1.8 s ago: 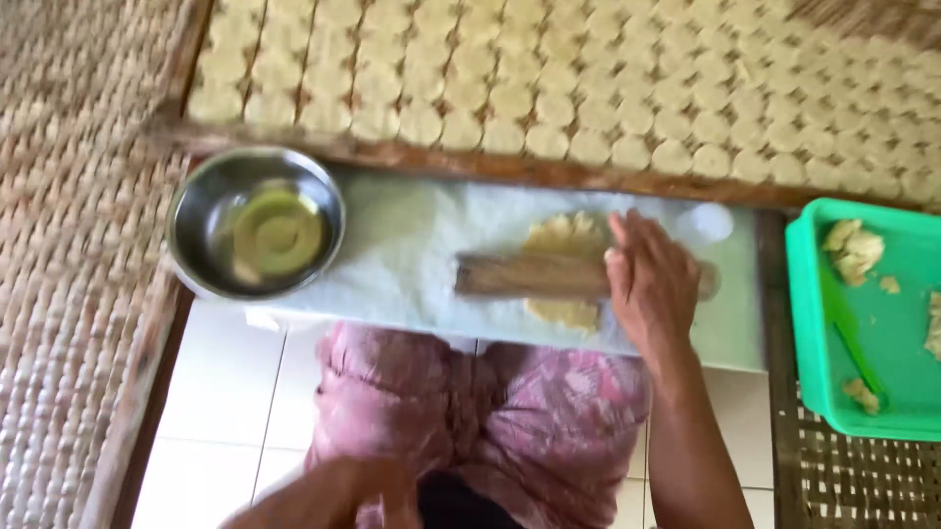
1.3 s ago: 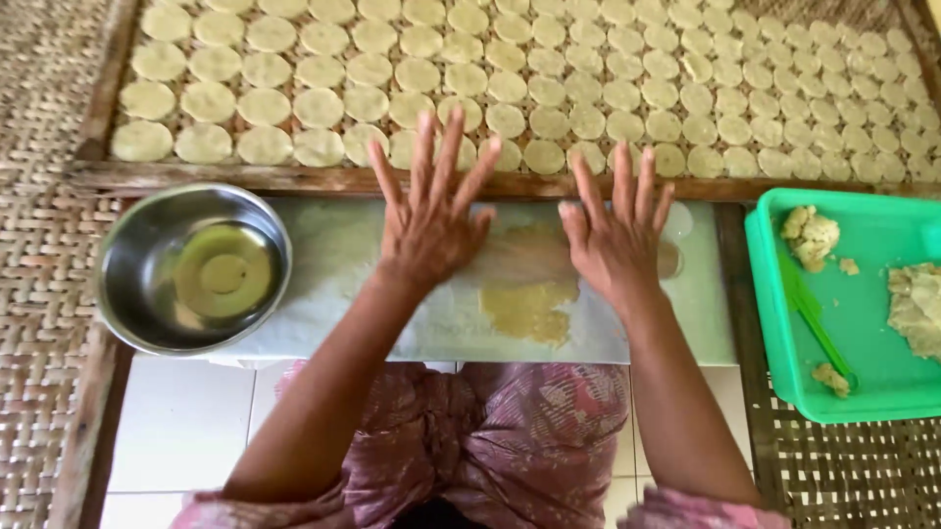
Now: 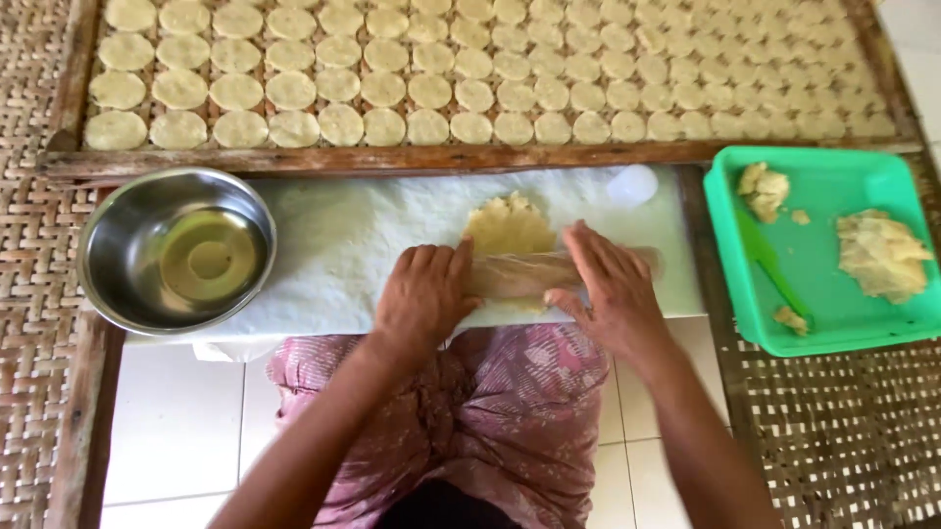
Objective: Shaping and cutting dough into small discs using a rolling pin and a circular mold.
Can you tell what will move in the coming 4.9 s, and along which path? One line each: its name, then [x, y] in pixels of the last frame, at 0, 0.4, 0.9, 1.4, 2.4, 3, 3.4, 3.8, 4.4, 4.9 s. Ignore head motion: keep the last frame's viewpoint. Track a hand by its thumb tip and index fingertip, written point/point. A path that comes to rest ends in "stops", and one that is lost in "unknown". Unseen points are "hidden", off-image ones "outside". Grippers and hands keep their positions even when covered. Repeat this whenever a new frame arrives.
plastic-wrapped wooden rolling pin: [532, 273] [528, 297] [515, 247] [508, 207] [522, 285] [519, 304] [511, 251] [505, 217] [522, 268] [520, 235]
left hand: [485, 303]/[466, 238] [475, 290]/[452, 231] [441, 217]/[453, 147] [423, 131]/[473, 67] [473, 266]/[457, 211] [460, 294]/[449, 260] [444, 228]/[454, 161] [418, 156]/[457, 80] [465, 267]/[446, 206] [457, 216]/[456, 150]
right hand: [552, 301]/[570, 233] [554, 326]/[560, 271] [561, 209]/[552, 172] [538, 144]/[542, 102] [555, 276]/[563, 219] [546, 330]/[555, 271] [557, 222]/[548, 187] [544, 163]/[542, 130] [544, 269]/[552, 213] [542, 264]/[551, 218]

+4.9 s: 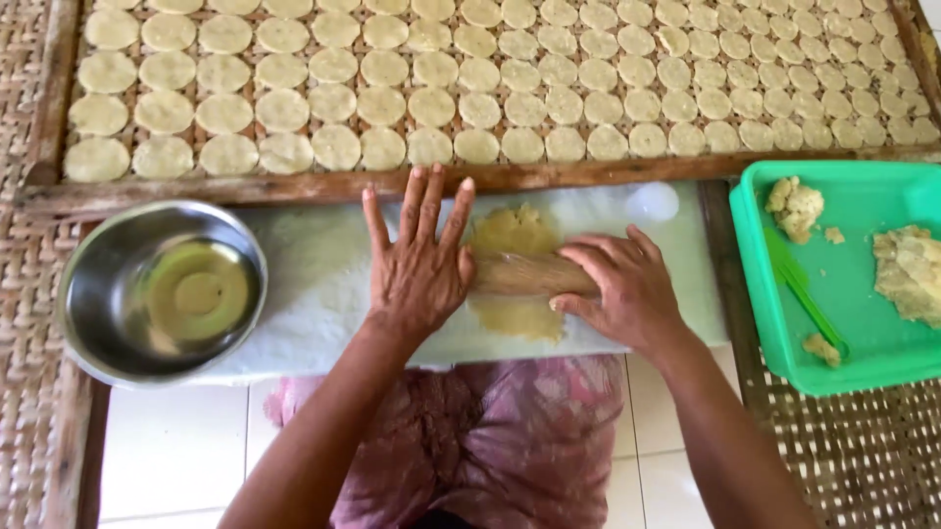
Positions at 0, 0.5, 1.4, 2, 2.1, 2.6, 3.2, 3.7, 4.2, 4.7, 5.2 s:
plastic-wrapped wooden rolling pin: [532, 275] [516, 241] [523, 263] [514, 291] [514, 296] [517, 321] [531, 337] [533, 302] [538, 254] [536, 288] [535, 329]
left hand: [464, 253]/[463, 184] [454, 192]/[465, 122] [463, 256]/[442, 205] [456, 304]/[434, 251] [455, 311]/[433, 258] [456, 354]/[437, 294] [456, 343]/[471, 284] [487, 273]/[471, 207] [476, 191]/[481, 122] [487, 275]/[473, 214] [467, 352]/[477, 295]
right hand: [556, 305]/[565, 254] [559, 209]/[562, 158] [567, 249]/[555, 211] [564, 286]/[554, 247] [564, 291]/[554, 254] [562, 336]/[559, 292] [574, 369]/[579, 317] [587, 271]/[575, 242] [577, 193]/[587, 197] [583, 253]/[573, 215] [576, 362]/[576, 297]

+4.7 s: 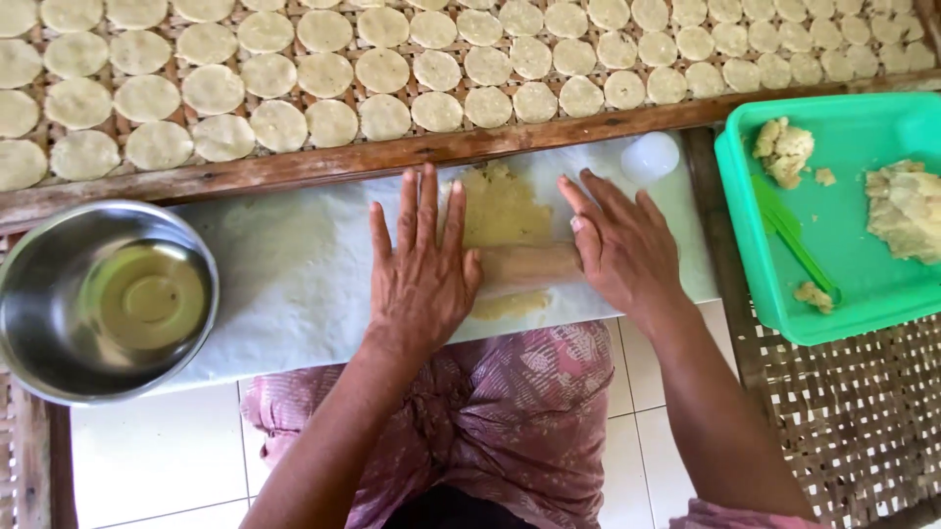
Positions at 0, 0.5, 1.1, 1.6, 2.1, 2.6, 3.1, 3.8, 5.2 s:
plastic-wrapped wooden rolling pin: [529, 264] [528, 321] [527, 195] [512, 211] [509, 210] [514, 253] [520, 301] [501, 206] [693, 252]
left hand: [473, 254]/[453, 185] [457, 339]/[464, 277] [466, 209]/[467, 148] [431, 257]/[450, 193] [463, 165]/[458, 81] [454, 247]/[432, 175] [476, 337]/[449, 271] [438, 157]/[423, 77] [485, 354]/[513, 324]
right hand: [579, 222]/[566, 179] [575, 341]/[573, 272] [567, 240]/[578, 173] [557, 241]/[558, 186] [557, 155]/[562, 92] [574, 210]/[566, 153] [591, 282]/[585, 232] [537, 152]/[541, 91] [681, 298]/[733, 251]

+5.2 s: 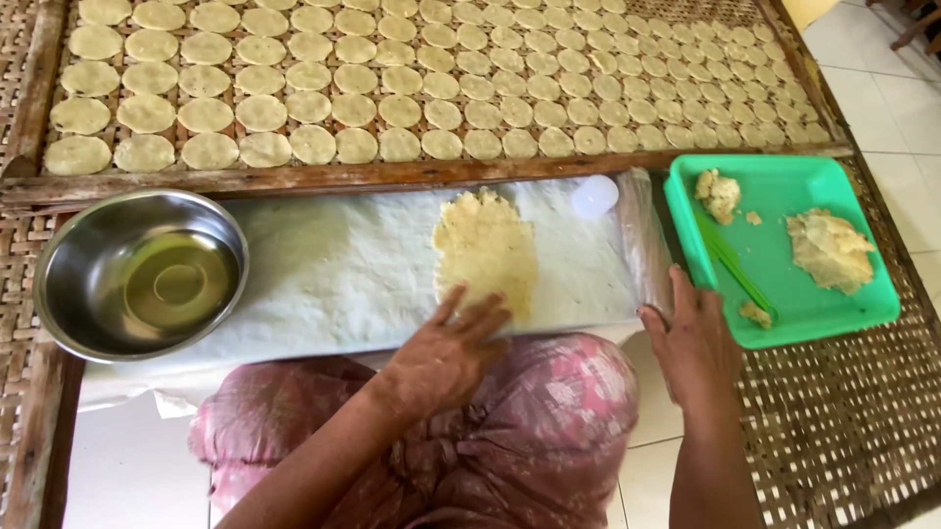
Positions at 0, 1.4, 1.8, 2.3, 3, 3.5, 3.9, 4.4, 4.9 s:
small white round plastic mold: [594, 197] [458, 224] [462, 229] [471, 237] [502, 221] [498, 222] [499, 220] [501, 224] [444, 246]
left hand: [479, 362]/[503, 337] [524, 387]/[521, 380] [527, 396]/[523, 387] [523, 391]/[520, 386] [520, 399]/[518, 395] [519, 396]/[516, 395] [524, 401]/[517, 398] [523, 401]/[521, 398] [517, 392]/[510, 391]
right hand: [645, 308]/[680, 268] [472, 254]/[457, 211] [474, 252]/[457, 212] [481, 259]/[463, 220] [513, 248]/[502, 204] [507, 248]/[497, 205] [506, 244]/[498, 206] [507, 249]/[497, 211] [464, 279]/[444, 233]

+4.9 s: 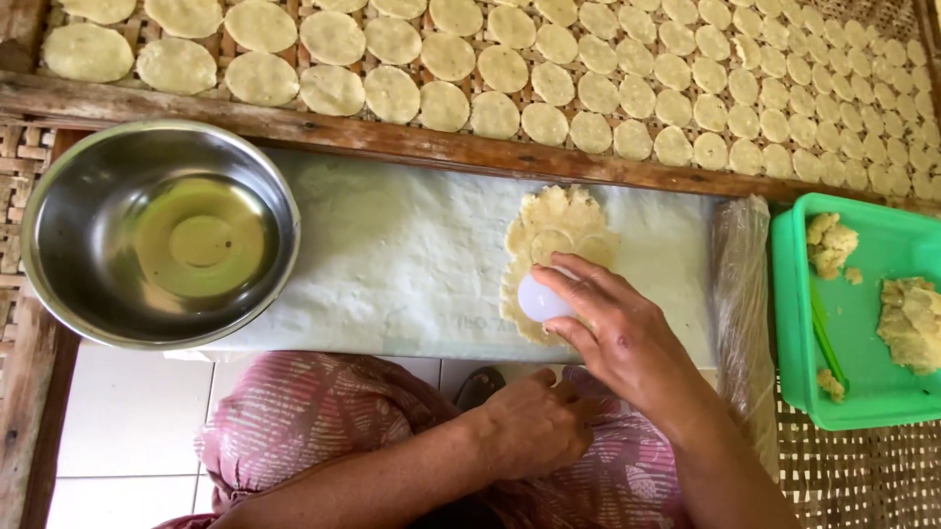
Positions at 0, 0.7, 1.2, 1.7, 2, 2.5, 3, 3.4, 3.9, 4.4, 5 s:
small white round plastic mold: [543, 297] [535, 304] [543, 307] [616, 312] [595, 315] [591, 313] [591, 323] [590, 313] [589, 313] [605, 316] [595, 326]
left hand: [563, 450]/[552, 443] [564, 459]/[555, 446] [560, 462]/[549, 454] [565, 458]/[559, 447] [562, 453]/[555, 444] [564, 470]/[556, 458] [561, 474]/[553, 462] [556, 468]/[553, 454] [548, 457]/[541, 445] [547, 460]/[550, 442] [562, 461]/[565, 447]
right hand: [547, 329]/[536, 268] [536, 329]/[521, 275] [546, 331]/[533, 276] [612, 336]/[610, 283] [593, 340]/[588, 282] [588, 337]/[580, 283] [593, 346]/[578, 292] [590, 338]/[576, 291] [585, 343]/[574, 296] [600, 342]/[593, 287] [592, 349]/[579, 292]

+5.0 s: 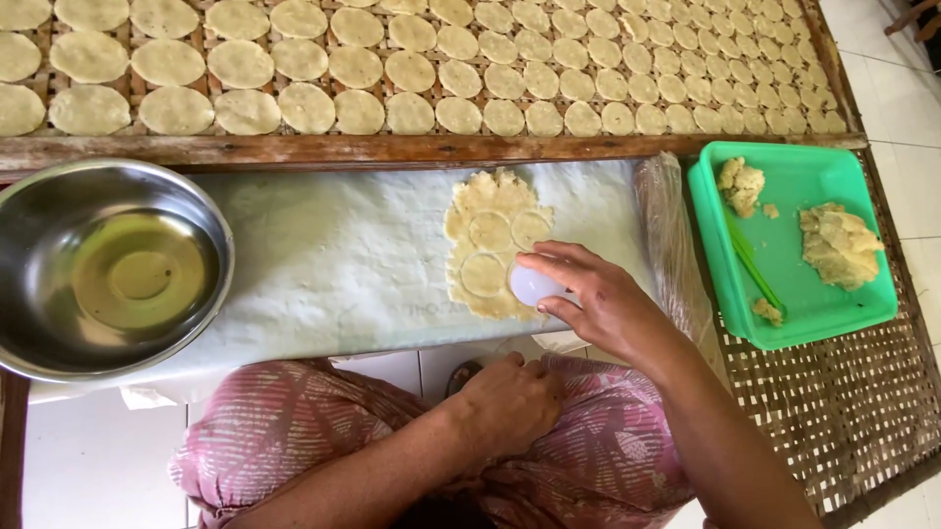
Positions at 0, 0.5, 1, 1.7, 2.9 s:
small white round plastic mold: [537, 282] [532, 276] [532, 275] [615, 242] hidden
small round dough disc: hidden hidden hidden [528, 276] [582, 239]
left hand: [537, 421]/[539, 409] [550, 403]/[555, 373] [534, 391]/[537, 337] [534, 389]/[536, 338] [525, 356]/[547, 327]
right hand: [541, 306]/[519, 256] [535, 302]/[513, 255] [533, 301]/[515, 258] [555, 278]/[555, 263] [619, 240]/[594, 225]

